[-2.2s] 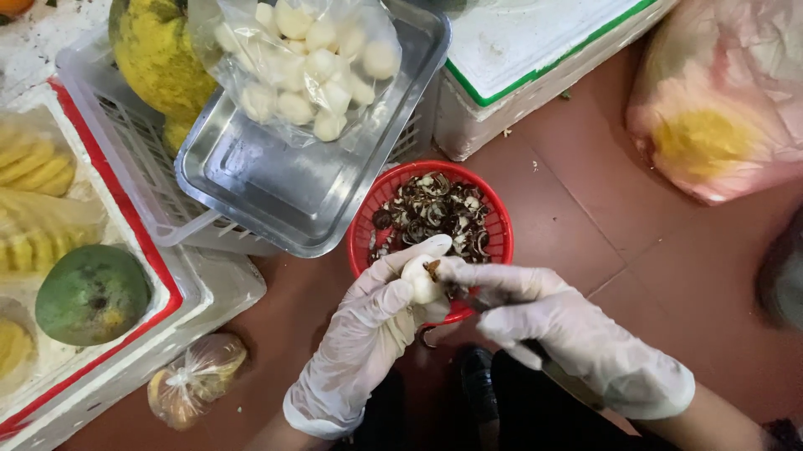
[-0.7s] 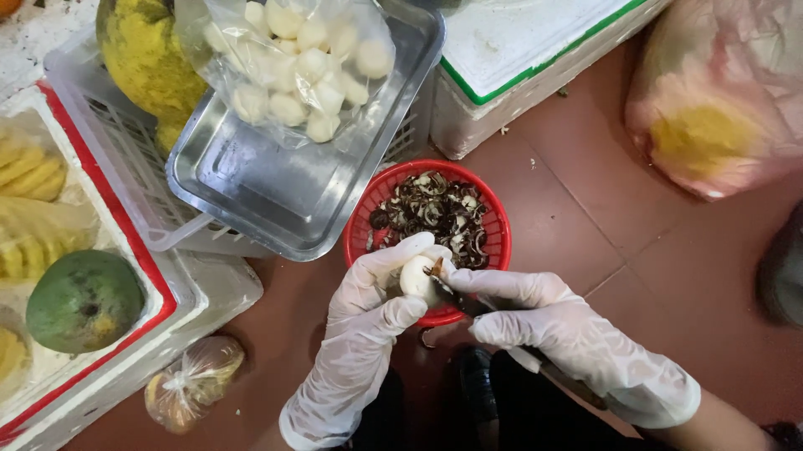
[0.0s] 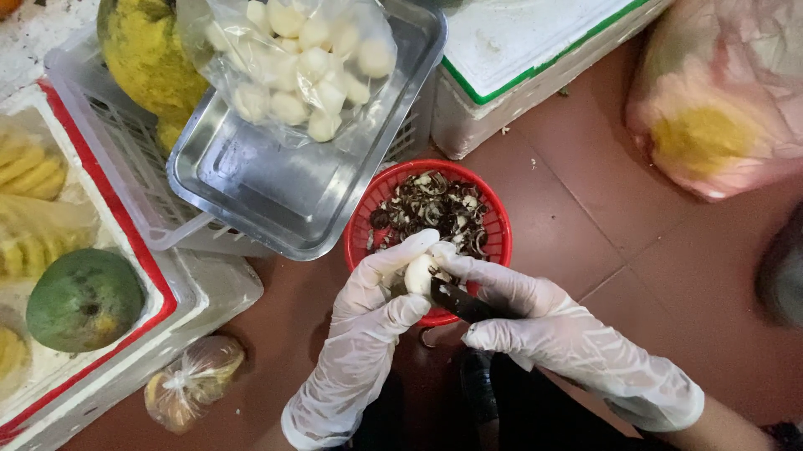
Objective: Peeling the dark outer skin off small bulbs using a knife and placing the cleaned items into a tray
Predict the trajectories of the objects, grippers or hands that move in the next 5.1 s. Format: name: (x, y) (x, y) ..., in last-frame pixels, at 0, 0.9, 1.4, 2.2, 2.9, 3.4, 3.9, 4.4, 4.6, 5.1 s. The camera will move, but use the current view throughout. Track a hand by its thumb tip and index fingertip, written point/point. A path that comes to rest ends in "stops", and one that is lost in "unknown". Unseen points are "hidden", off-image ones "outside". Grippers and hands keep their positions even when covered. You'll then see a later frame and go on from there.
dark-bladed knife: (514, 333) (514, 328) (520, 338) (523, 342) (522, 341) (529, 339) (529, 317) (522, 309) (515, 305) (516, 317)
white peeled water chestnut: (423, 276) (421, 277) (426, 278) (424, 277) (428, 282) (414, 271) (365, 255) hidden hidden hidden
left hand: (421, 303)/(420, 242) (427, 307)/(422, 249) (422, 303)/(424, 243) (425, 303)/(427, 241) (434, 308)/(429, 246) (402, 282)/(412, 230) (350, 274)/(355, 204) (269, 13)/(279, 7) (178, 110)/(258, 63) (293, 390)/(300, 355)
right hand: (469, 339)/(441, 258) (469, 333)/(441, 267) (476, 332)/(446, 257) (477, 333)/(445, 263) (477, 329)/(444, 267) (480, 327)/(464, 237) (487, 291)/(475, 234) (485, 295)/(470, 227) (485, 294)/(474, 243) (473, 302)/(462, 246)

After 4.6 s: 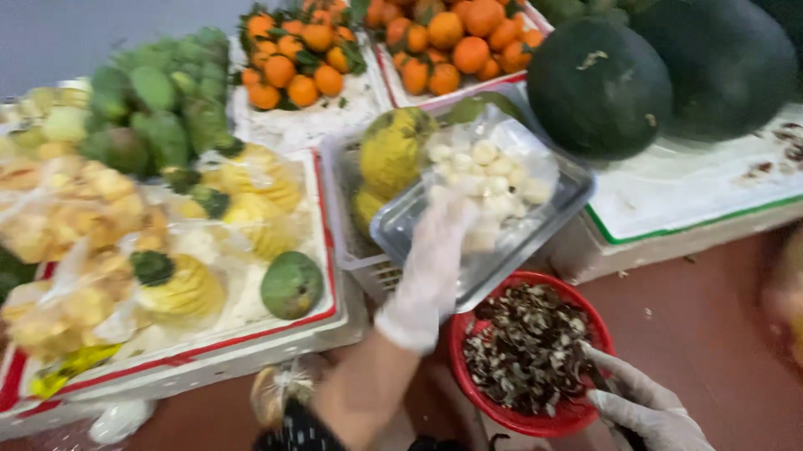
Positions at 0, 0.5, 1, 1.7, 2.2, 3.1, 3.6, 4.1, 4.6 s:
dark-bladed knife: (620, 420) (621, 428) (666, 428) outside outside outside (740, 438) outside (681, 447)
left hand: (470, 197)/(489, 181) (390, 419)/(401, 393) outside outside (310, 321)/(268, 263) (446, 395)/(445, 404) (485, 305)/(480, 305) (499, 340)/(487, 328) (544, 342)/(559, 335)
right hand: (592, 397)/(588, 350) (581, 398)/(578, 348) (620, 400)/(634, 284) outside/(733, 356) outside/(759, 339) (733, 418)/(736, 328) (668, 310)/(675, 248) (694, 374)/(688, 300) (662, 401)/(644, 295)

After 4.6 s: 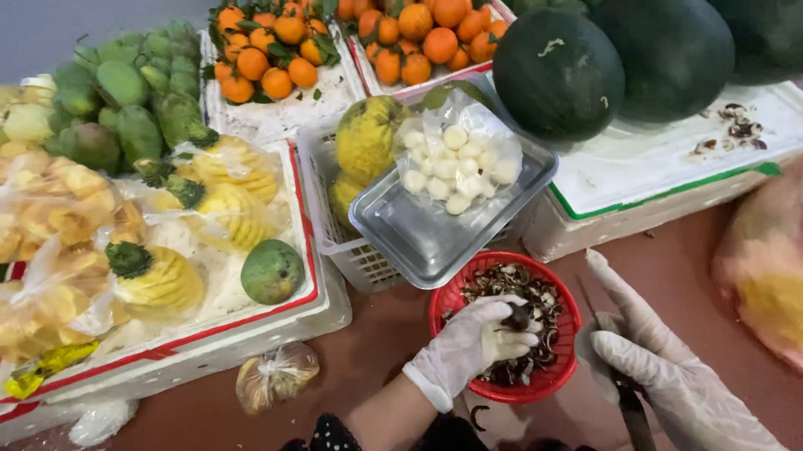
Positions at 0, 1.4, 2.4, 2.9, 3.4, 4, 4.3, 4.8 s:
dark-skinned water chestnut: (516, 317) (537, 301) (542, 308) (547, 310) (542, 311) (544, 315) (540, 326) (555, 308)
left hand: (512, 310)/(525, 303) (529, 310)/(541, 282) (535, 317)/(542, 288) (539, 317)/(551, 290) (526, 306)/(546, 295) (532, 302)/(561, 311) (525, 307)/(550, 308) (556, 326)/(556, 290)
right hand: (604, 341)/(591, 254) (570, 364)/(555, 298) (571, 371)/(559, 302) (565, 374)/(559, 319) (569, 381)/(563, 318) (571, 378)/(562, 326) (572, 376)/(559, 319) (578, 360)/(570, 308)

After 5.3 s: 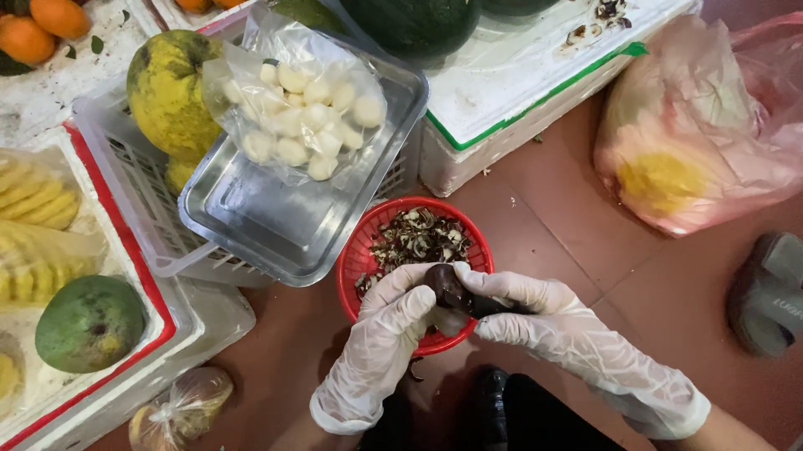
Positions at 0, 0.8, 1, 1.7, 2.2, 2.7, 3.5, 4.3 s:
dark-skinned water chestnut: (443, 282) (427, 270) (428, 273) (425, 270) (428, 274) (430, 290) (429, 279) (435, 276)
left hand: (429, 292)/(444, 270) (408, 279)/(430, 251) (413, 284)/(426, 250) (412, 286)/(427, 241) (408, 282)/(426, 247) (409, 285)/(433, 268) (408, 280)/(428, 255) (423, 293)/(429, 253)
right hand: (482, 335)/(465, 276) (471, 329)/(459, 242) (469, 334)/(451, 261) (496, 283)/(460, 237) (466, 342)/(445, 256) (475, 339)/(450, 270) (475, 329)/(456, 245) (468, 328)/(450, 251)

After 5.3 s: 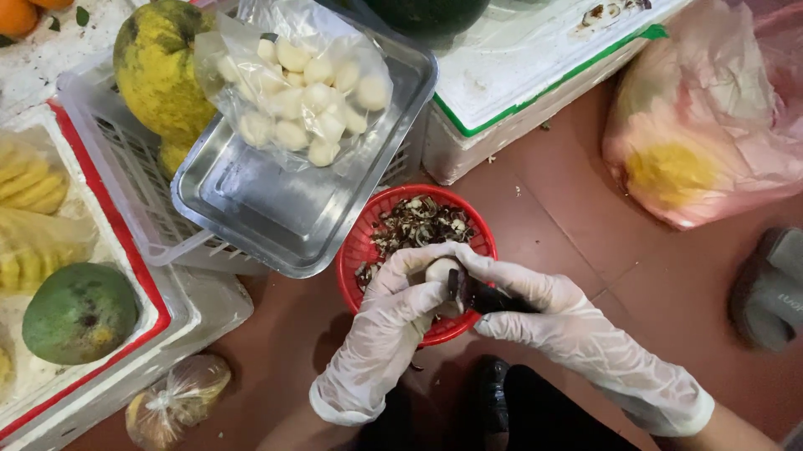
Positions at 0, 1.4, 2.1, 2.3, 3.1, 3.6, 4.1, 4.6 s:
dark-bladed knife: (529, 321) (533, 333) (538, 324) (538, 321) (540, 300) (527, 324) (531, 323) (531, 335)
dark-skinned water chestnut: (444, 278) (446, 287) (450, 279) (450, 283) (427, 263) (445, 269) (445, 273) (446, 280)
left hand: (441, 287)/(458, 246) (442, 300)/(465, 252) (466, 287)/(474, 257) (463, 294)/(474, 263) (431, 281)/(442, 226) (459, 279)/(477, 257) (452, 287)/(456, 237) (454, 286)/(467, 247)
right hand: (481, 330)/(465, 255) (492, 341)/(459, 262) (486, 337)/(468, 261) (488, 337)/(469, 266) (496, 304)/(495, 218) (481, 338)/(467, 260) (487, 340)/(465, 261) (496, 345)/(467, 262)

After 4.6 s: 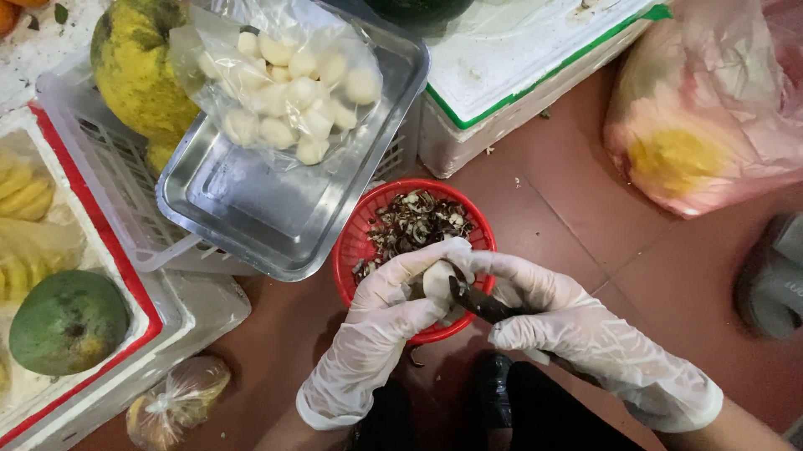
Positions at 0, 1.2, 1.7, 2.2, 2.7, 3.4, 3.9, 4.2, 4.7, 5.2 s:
dark-bladed knife: (529, 335) (530, 340) (551, 319) (528, 329) (527, 329) (527, 325) (528, 331) (528, 333) (543, 331) (532, 321)
left hand: (448, 287)/(462, 245) (459, 308)/(459, 251) (442, 301)/(449, 228) (451, 290)/(431, 216) (461, 310)/(435, 214) (443, 284)/(456, 247) (454, 290)/(466, 254) (455, 306)/(460, 254) (452, 304)/(466, 246) (446, 292)/(454, 237)
right hand: (493, 346)/(463, 260) (490, 338)/(461, 274) (535, 283)/(486, 232) (479, 340)/(451, 249) (484, 336)/(456, 263) (480, 345)/(462, 263) (491, 347)/(465, 268) (490, 338)/(468, 274) (522, 299)/(468, 251) (484, 319)/(492, 208)

